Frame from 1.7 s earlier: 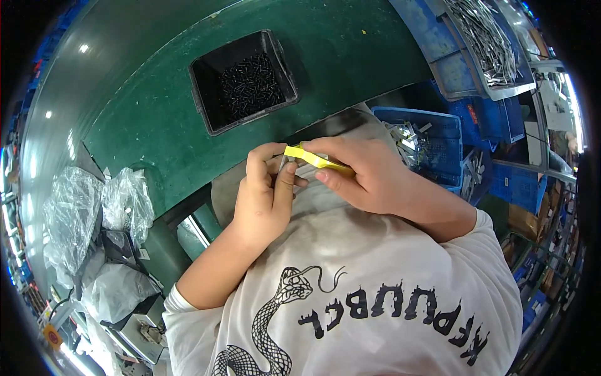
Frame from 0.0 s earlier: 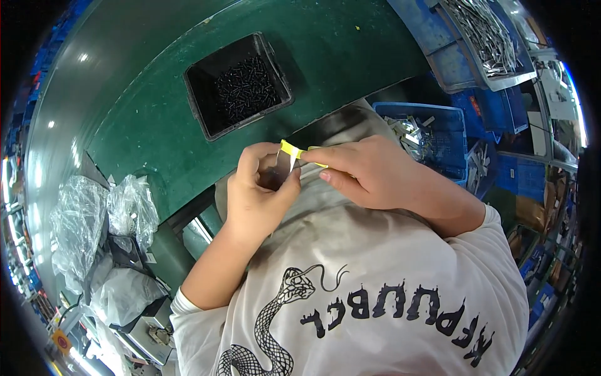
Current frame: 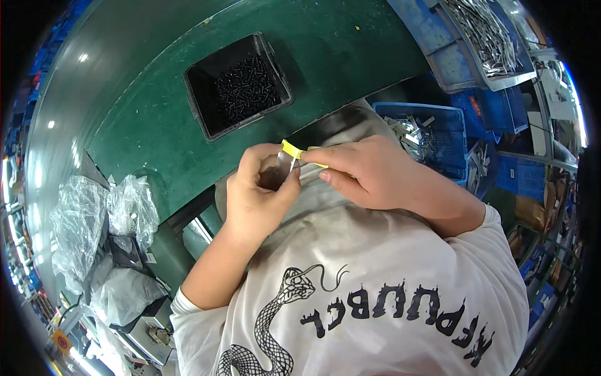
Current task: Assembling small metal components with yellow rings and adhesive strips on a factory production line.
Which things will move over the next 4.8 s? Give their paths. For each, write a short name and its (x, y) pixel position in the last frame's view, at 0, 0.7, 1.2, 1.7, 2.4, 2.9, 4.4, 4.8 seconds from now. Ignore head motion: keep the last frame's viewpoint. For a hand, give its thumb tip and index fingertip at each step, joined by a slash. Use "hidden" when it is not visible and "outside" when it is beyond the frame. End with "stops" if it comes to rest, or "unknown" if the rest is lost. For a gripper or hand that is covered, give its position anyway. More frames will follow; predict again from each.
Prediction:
yellow tape roll: (319, 162) (318, 149) (332, 145) (347, 146) (355, 153) (358, 147) (306, 57) (299, 57)
flat metal strip: (286, 164) (280, 159) (283, 167) (285, 165) (291, 164) (289, 169) (253, 133) (252, 127)
left hand: (294, 171)/(279, 149) (286, 164)/(282, 144) (279, 161)/(289, 149) (282, 160)/(294, 150) (287, 165)/(287, 148) (283, 161)/(297, 149) (254, 63)/(257, 83) (255, 58)/(257, 80)
right hand: (328, 176)/(310, 157) (328, 178)/(307, 157) (335, 171)/(312, 151) (342, 177)/(316, 156) (353, 193)/(324, 163) (350, 180)/(323, 154) (311, 78)/(284, 72) (305, 74)/(281, 68)

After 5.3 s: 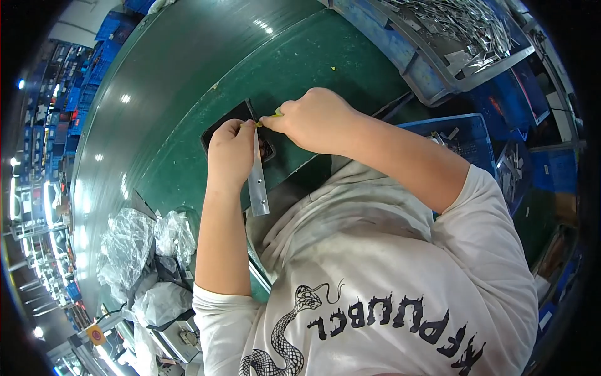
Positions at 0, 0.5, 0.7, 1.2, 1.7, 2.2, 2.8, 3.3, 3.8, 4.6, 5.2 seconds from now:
yellow tape roll: (281, 113) (290, 112) (291, 103) (316, 101) (320, 104) (320, 104) (320, 104) (320, 104) (320, 104) (317, 108) (319, 169)
flat metal strip: (257, 172) (255, 172) (253, 166) (242, 216) (306, 223) hidden hidden hidden hidden hidden hidden
flat metal strip: hidden hidden hidden hidden hidden hidden hidden (457, 16) (317, 193) (281, 203) (284, 202)
left hand: (248, 119)/(254, 134) (249, 121)/(254, 134) (241, 115)/(248, 128) (217, 169)/(219, 177) (307, 203)/(316, 174) (306, 218)/(287, 165) (301, 218)/(303, 202) (303, 212)/(304, 197) (284, 212)/(291, 184) (282, 194)/(285, 191) (285, 198)/(288, 191)
right hand: (287, 126)/(269, 121) (292, 130)/(272, 124) (288, 124)/(270, 116) (312, 141)/(295, 123) (316, 249)/(307, 235) (436, 175)/(439, 164) (465, 58)/(461, 57) (460, 24)/(462, 22) (330, 188)/(326, 177) (318, 134)/(320, 126) (339, 188)/(334, 182)

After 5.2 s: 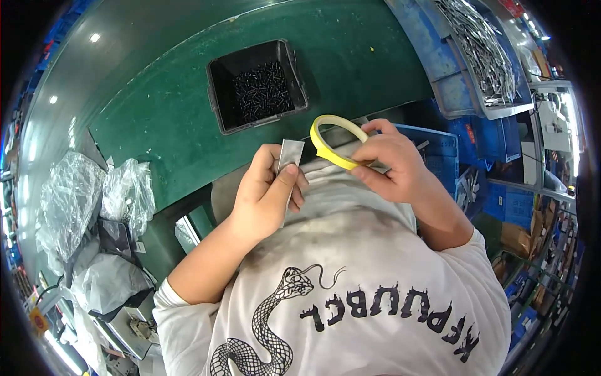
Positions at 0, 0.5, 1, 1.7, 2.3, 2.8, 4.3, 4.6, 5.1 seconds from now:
yellow tape roll: (339, 142) (328, 149) (325, 147) (318, 154) (326, 153) (327, 155) (327, 150) (326, 157) (323, 75)
flat metal strip: (288, 171) (292, 169) (291, 170) (283, 197) (273, 163) (280, 182) (281, 175) (277, 202) (272, 137)
left hand: (291, 166)/(295, 159) (295, 172)/(299, 165) (294, 167)/(300, 167) (289, 168)/(291, 196) (285, 159)/(284, 152) (288, 161)/(290, 162) (278, 159)/(287, 157) (285, 160)/(294, 163) (282, 70)/(283, 90)
right hand: (356, 168)/(357, 160) (343, 176)/(346, 167) (339, 174)/(342, 165) (331, 186)/(332, 173) (336, 178)/(324, 152) (335, 179)/(319, 160) (339, 171)/(323, 155) (339, 178)/(319, 168) (333, 93)/(314, 88)

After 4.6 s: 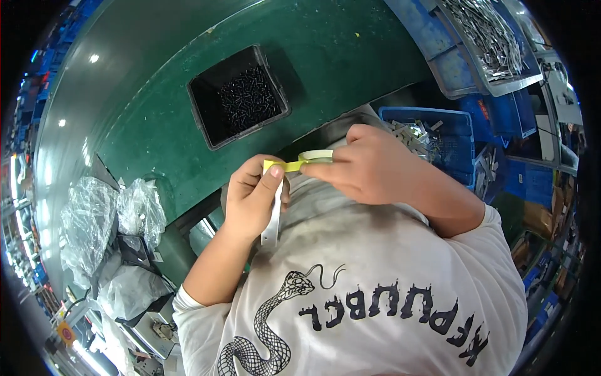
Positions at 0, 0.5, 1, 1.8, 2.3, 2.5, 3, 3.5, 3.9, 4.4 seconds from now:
yellow tape roll: (318, 157) (301, 74) (282, 77) (329, 71) stops
flat metal strip: (273, 207) (259, 145) (253, 135) (361, 185) hidden hidden hidden hidden hidden hidden
flat metal strip: hidden hidden hidden hidden hidden hidden hidden (469, 22) (360, 172) (284, 177)
left hand: (276, 165)/(287, 166) (257, 77)/(263, 96) (254, 71)/(259, 87) (369, 176)/(374, 153) (288, 192)/(284, 155) (293, 188)/(293, 175) (294, 190)/(291, 179) (304, 198)/(300, 185) (319, 202)/(310, 174) (304, 188)/(299, 186)
right hand: (335, 176)/(312, 168) (315, 91)/(294, 88) (307, 87)/(290, 84) (342, 208)/(324, 185) (481, 142)/(482, 135) (503, 78)/(503, 72) (461, 81)/(455, 73) (474, 27)/(473, 21) (383, 172)/(382, 154) (329, 95)/(330, 84)

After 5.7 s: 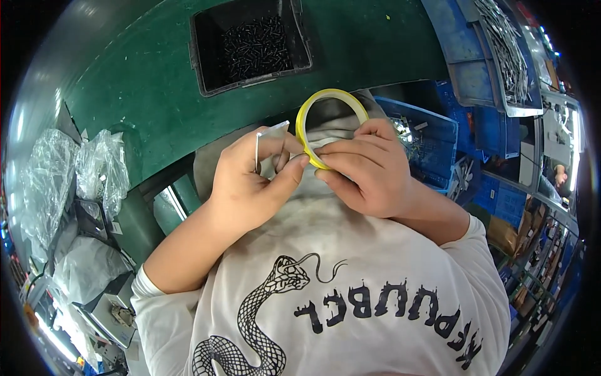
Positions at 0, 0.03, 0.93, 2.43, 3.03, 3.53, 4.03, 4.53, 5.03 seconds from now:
yellow tape roll: (332, 127) (332, 127) (332, 126) (325, 124) (311, 138) (316, 140) (317, 144) (317, 140) (336, 140)
flat metal strip: (266, 137) (266, 137) (269, 147) (286, 163) (280, 144) (297, 145) (295, 148) (294, 149) (279, 136)
left hand: (299, 162)/(296, 155) (300, 162)/(297, 156) (291, 159)/(284, 149) (293, 177)/(289, 174) (295, 157)/(285, 148) (298, 155)/(285, 161) (299, 162)/(287, 163) (302, 168)/(290, 151) (283, 147)/(281, 126)
right hand: (322, 174)/(325, 160) (322, 174)/(325, 160) (321, 173)/(325, 161) (318, 169)/(312, 153) (321, 157)/(315, 149) (321, 149)/(317, 150) (320, 150)/(319, 152) (317, 149)/(315, 142) (333, 156)/(321, 125)

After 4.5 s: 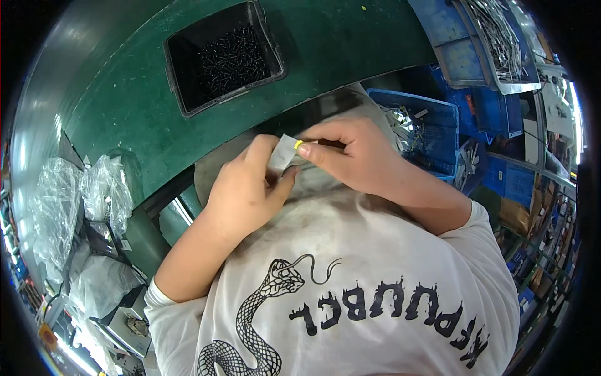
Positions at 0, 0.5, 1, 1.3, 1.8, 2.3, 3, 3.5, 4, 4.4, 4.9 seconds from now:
yellow tape roll: (302, 144) (319, 142) (315, 117) (316, 118) (316, 121) (317, 122) (328, 111) (321, 113) (326, 92) (296, 31) (284, 29)
flat metal strip: (283, 154) (266, 144) (263, 135) (263, 137) (264, 141) (264, 141) (265, 139) (265, 151) (265, 158) (244, 111) (242, 106)
left hand: (292, 172)/(279, 157) (271, 154)/(266, 133) (266, 141)/(266, 142) (264, 141)/(269, 141) (278, 153)/(262, 135) (274, 152)/(255, 135) (257, 140)/(267, 136) (258, 144)/(270, 139) (273, 109)/(282, 123) (245, 35)/(247, 63) (242, 33)/(242, 60)
right hand: (304, 152)/(302, 145) (321, 158)/(302, 130) (327, 151)/(303, 136) (326, 148)/(303, 129) (326, 149)/(306, 130) (327, 151)/(306, 132) (330, 144)/(306, 121) (325, 146)/(301, 124) (327, 126)/(302, 110) (296, 56)/(281, 49) (286, 50)/(272, 46)

